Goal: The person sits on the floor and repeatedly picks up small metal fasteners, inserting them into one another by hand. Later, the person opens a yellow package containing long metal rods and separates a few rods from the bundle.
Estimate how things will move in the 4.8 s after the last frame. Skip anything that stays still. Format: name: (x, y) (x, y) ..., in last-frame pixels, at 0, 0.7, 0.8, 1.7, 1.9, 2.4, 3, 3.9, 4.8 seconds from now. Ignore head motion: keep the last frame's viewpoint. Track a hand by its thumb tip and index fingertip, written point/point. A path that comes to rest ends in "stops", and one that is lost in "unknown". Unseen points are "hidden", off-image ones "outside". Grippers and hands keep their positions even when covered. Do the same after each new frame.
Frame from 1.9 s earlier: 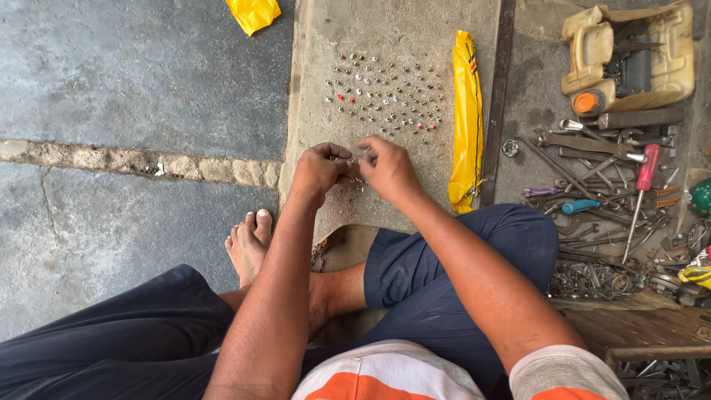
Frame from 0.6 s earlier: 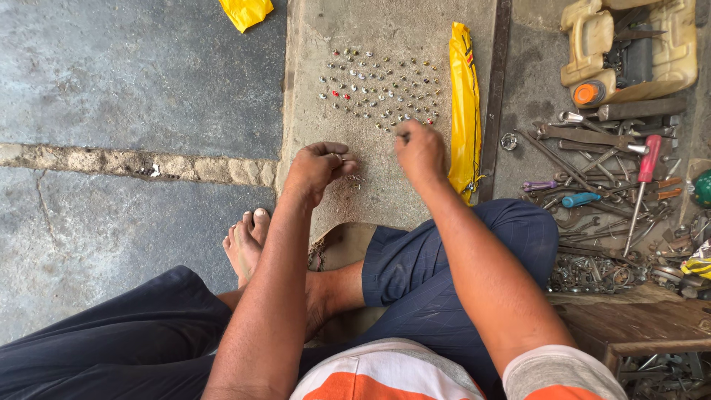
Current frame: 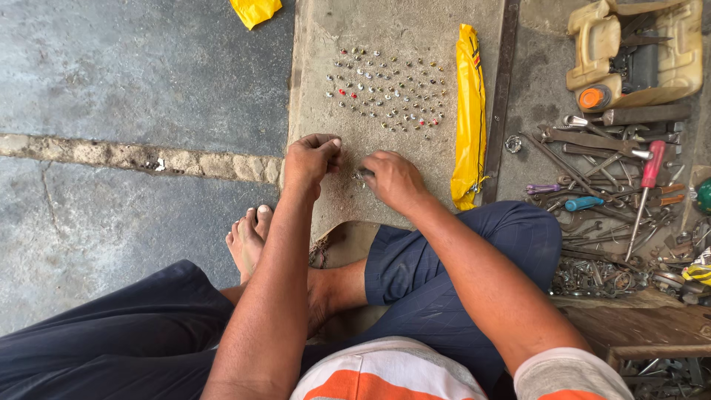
left hand: (336, 141)/(338, 142) (355, 155)/(358, 161) (354, 154)/(358, 159) (331, 142)/(335, 144) (327, 133)/(331, 132) (337, 140)/(340, 141) (348, 156)/(348, 153) (323, 145)/(327, 140) (338, 149)/(338, 147)
right hand: (366, 181)/(364, 171) (366, 159)/(365, 155) (367, 159)/(365, 154) (330, 47)/(332, 41) (334, 47)/(334, 39) (360, 180)/(365, 168) (356, 155)/(352, 152) (336, 69)/(337, 63) (359, 186)/(362, 173)

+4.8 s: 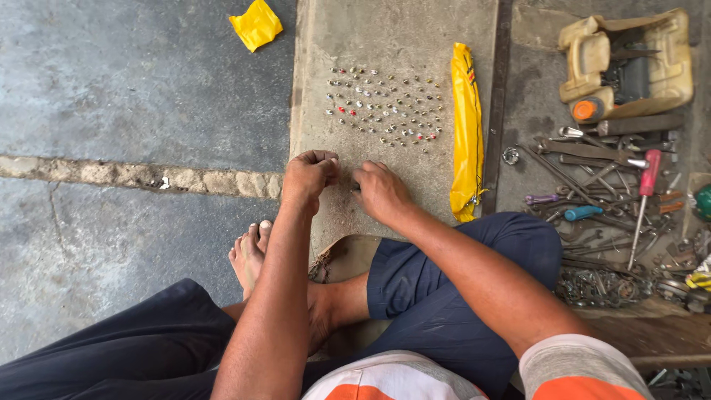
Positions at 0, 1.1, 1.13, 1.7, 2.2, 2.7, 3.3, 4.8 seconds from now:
left hand: (335, 161)/(336, 159) (333, 163)/(337, 156) (331, 163)/(335, 156) (324, 150)/(325, 155) (329, 156)/(335, 154) (347, 159)/(349, 164) (337, 153)/(343, 159) (340, 159)/(338, 164)
right hand: (356, 196)/(359, 184) (351, 147)/(351, 141) (349, 139)/(348, 133) (320, 86)/(320, 77) (356, 198)/(354, 185) (361, 160)/(360, 155) (347, 163)/(348, 157) (365, 209)/(364, 199)

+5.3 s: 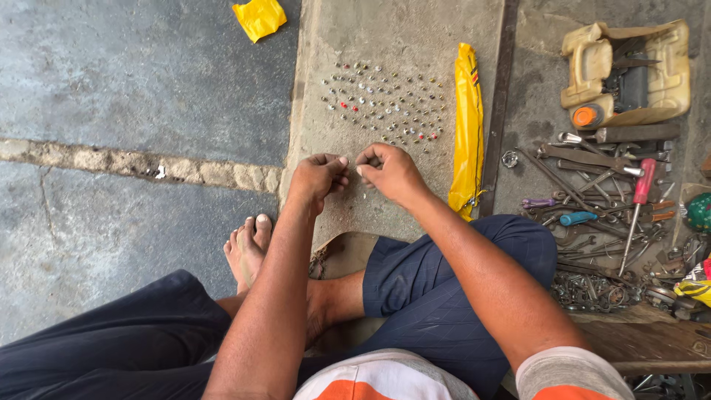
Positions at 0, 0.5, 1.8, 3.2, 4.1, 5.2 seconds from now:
long yellow plastic package: (468, 131) (468, 131) (468, 131) (468, 131) (468, 131) (466, 110)
left hand: (344, 158)/(345, 164) (344, 159)/(349, 164) (313, 146)/(315, 151) (350, 168)/(348, 164) (323, 153)/(336, 152) (378, 174)/(385, 173)
right hand: (359, 171)/(359, 166) (353, 162)/(352, 157) (337, 123)/(339, 113) (360, 169)/(357, 165) (372, 142)/(374, 132) (467, 115)/(478, 106)

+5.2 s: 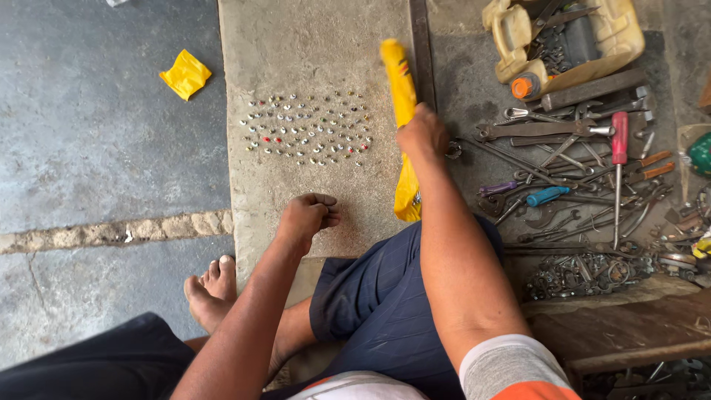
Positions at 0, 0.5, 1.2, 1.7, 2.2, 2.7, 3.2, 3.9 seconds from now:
left hand: (326, 205)/(334, 202) (362, 195)/(370, 188) (383, 197)/(381, 188) (382, 199)/(390, 184) (21, 285)/outside (123, 301)/(128, 302) (102, 315)/(119, 318) (108, 315)/(135, 323)
right hand: (406, 127)/(417, 115) (414, 119)/(425, 111) (404, 116)/(420, 113) (406, 114)/(421, 113) (390, 117)/(409, 113) stops

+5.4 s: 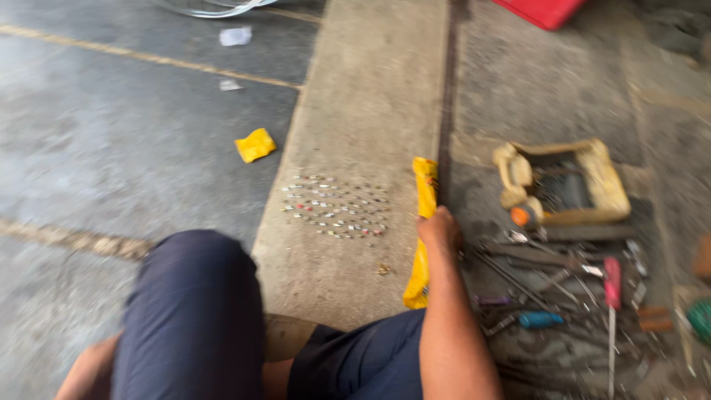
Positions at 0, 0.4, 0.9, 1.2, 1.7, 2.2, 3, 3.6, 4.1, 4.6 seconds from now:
long yellow plastic package: (423, 231) (430, 226) (437, 200) (473, 221) (319, 371) (305, 237) (281, 276) (283, 271) (283, 268) (300, 275)
left hand: (142, 304)/(153, 320) (156, 300)/(163, 312) (149, 319)/(153, 325) (132, 330)/(133, 329) outside/(363, 302) (341, 263)/(337, 245) (295, 264)/(290, 254) (309, 287)/(294, 243) (289, 271)/(280, 269) (281, 286)/(299, 241)
right hand: (416, 215)/(435, 213) (431, 226)/(439, 225) (446, 184)/(436, 189) (460, 218)/(464, 215) (354, 332)/(349, 313) (318, 263)/(321, 250) (305, 268)/(309, 259) (307, 270)/(313, 259) stops

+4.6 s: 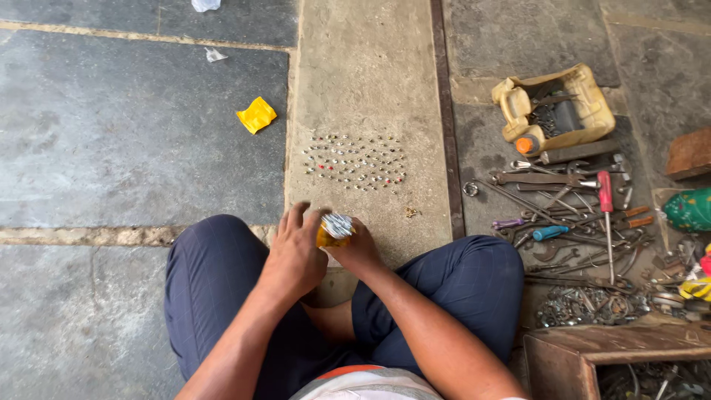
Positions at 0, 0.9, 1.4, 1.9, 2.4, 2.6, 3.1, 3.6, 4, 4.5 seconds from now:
long yellow plastic package: (330, 236) (307, 216) (325, 218) (349, 214) (455, 216) (523, 220) (579, 195) (586, 218) stops
bundle of long metal rods: (338, 226) (234, 217) (234, 214) (243, 211) (247, 214) (250, 215) (249, 219) (277, 233) (305, 224) (341, 283)
left hand: (314, 248)/(325, 204) (172, 194)/(217, 210) (169, 190)/(215, 206) (168, 194)/(215, 210) (159, 193)/(208, 207) (162, 193)/(211, 209) (162, 194)/(210, 213) (193, 199)/(247, 203) (286, 196)/(304, 182) (362, 251)/(371, 231)
right hand: (322, 240)/(326, 225) (389, 219)/(387, 214) (408, 209)/(411, 221) (447, 204)/(446, 210) (551, 211)/(544, 217) (618, 217)/(612, 222) (609, 209)/(606, 194) (356, 225)/(335, 224) (318, 298)/(321, 282) (373, 218)/(378, 202)

